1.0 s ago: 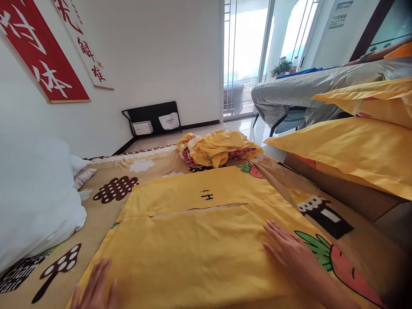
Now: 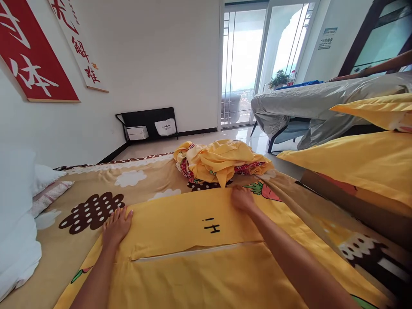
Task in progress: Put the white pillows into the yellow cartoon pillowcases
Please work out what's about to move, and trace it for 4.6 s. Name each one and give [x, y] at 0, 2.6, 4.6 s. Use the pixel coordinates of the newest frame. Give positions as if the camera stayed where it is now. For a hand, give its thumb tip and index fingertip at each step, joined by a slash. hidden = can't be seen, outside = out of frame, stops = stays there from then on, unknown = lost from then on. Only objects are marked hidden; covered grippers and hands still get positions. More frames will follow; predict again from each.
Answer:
yellow cartoon pillowcase: [200, 270] [226, 282] hidden
white pillow: [16, 223] [16, 223] outside
right hand: [230, 197]/[228, 191] [198, 301]/[189, 282] unknown

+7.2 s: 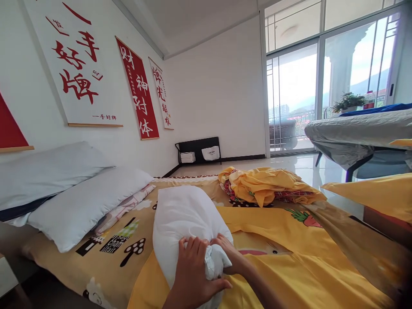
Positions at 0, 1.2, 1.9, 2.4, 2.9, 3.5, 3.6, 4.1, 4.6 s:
yellow cartoon pillowcase: [270, 270] [270, 270] [270, 270] [270, 270] [270, 270] [270, 270] [233, 286] [213, 272] [203, 267]
white pillow: [187, 227] hidden [361, 271] [335, 296] [343, 294] [317, 258] [323, 253] [307, 245] [311, 244]

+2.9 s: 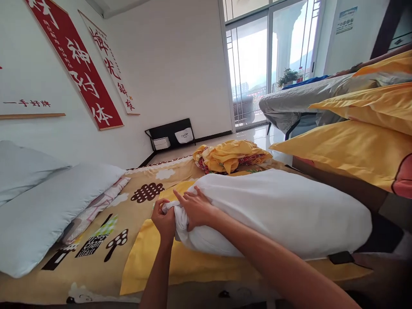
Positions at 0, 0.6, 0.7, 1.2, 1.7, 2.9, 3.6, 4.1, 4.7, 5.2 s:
yellow cartoon pillowcase: [200, 264] [200, 264] [198, 235] [181, 230] [171, 229] [188, 223] [187, 223] [192, 234] [199, 225] [206, 214]
white pillow: [277, 215] [262, 197] [266, 193] [258, 192] [261, 190] hidden [273, 207] [271, 202] [278, 183] [268, 168]
left hand: [173, 208]/[168, 203] [197, 219]/[201, 212] [205, 223]/[208, 216] [187, 214]/[188, 212] [188, 209]/[188, 203] [190, 216]/[184, 203] [183, 197]/[186, 198] [187, 213]/[187, 206] [188, 211]/[190, 211] [211, 223]/[209, 221]
right hand: [189, 228]/[175, 193] [198, 175]/[199, 172] [198, 177]/[198, 174] [193, 199]/[192, 190] [195, 202]/[194, 197] unknown

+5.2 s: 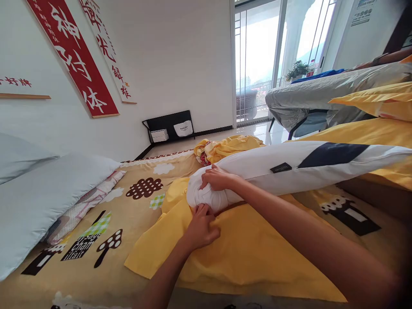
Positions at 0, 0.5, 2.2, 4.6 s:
yellow cartoon pillowcase: [232, 240] [217, 247] [184, 248] outside
white pillow: [290, 170] [293, 202] [314, 205] [293, 170]
left hand: [218, 229]/[215, 227] [204, 203]/[204, 214] [187, 191]/[186, 189] [176, 163]/[159, 148]
right hand: [212, 185]/[201, 189] [235, 235]/[223, 235] [215, 203]/[209, 198] outside/[272, 4]

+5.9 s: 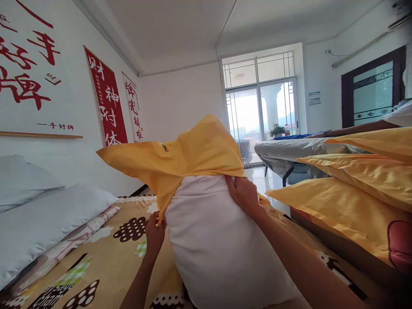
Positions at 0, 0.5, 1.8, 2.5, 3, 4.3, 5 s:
yellow cartoon pillowcase: [183, 159] [179, 156] [170, 196] [181, 209] [172, 218] [179, 222] [185, 215]
white pillow: [222, 236] [217, 232] [261, 225] [254, 252] [255, 245] [265, 244] [263, 246]
left hand: [163, 220]/[163, 216] [163, 213]/[163, 203] unknown
right hand: [228, 176]/[232, 185] [244, 195]/[238, 191] [195, 205]/[189, 205] [227, 246]/[221, 210] [219, 229]/[211, 227] [229, 215]/[227, 217] [237, 220]/[224, 217]

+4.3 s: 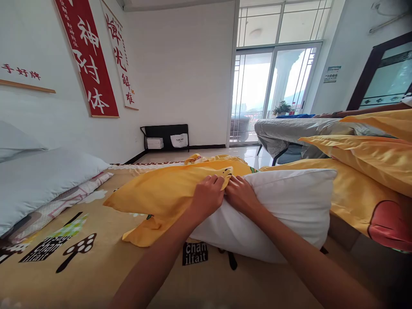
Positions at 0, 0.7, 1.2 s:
yellow cartoon pillowcase: [174, 191] [181, 184] [186, 185]
left hand: [224, 187]/[223, 186] [159, 163]/[158, 168] [189, 162]/[192, 162]
right hand: [225, 186]/[223, 188] [233, 192]/[220, 187] [229, 194]/[225, 198]

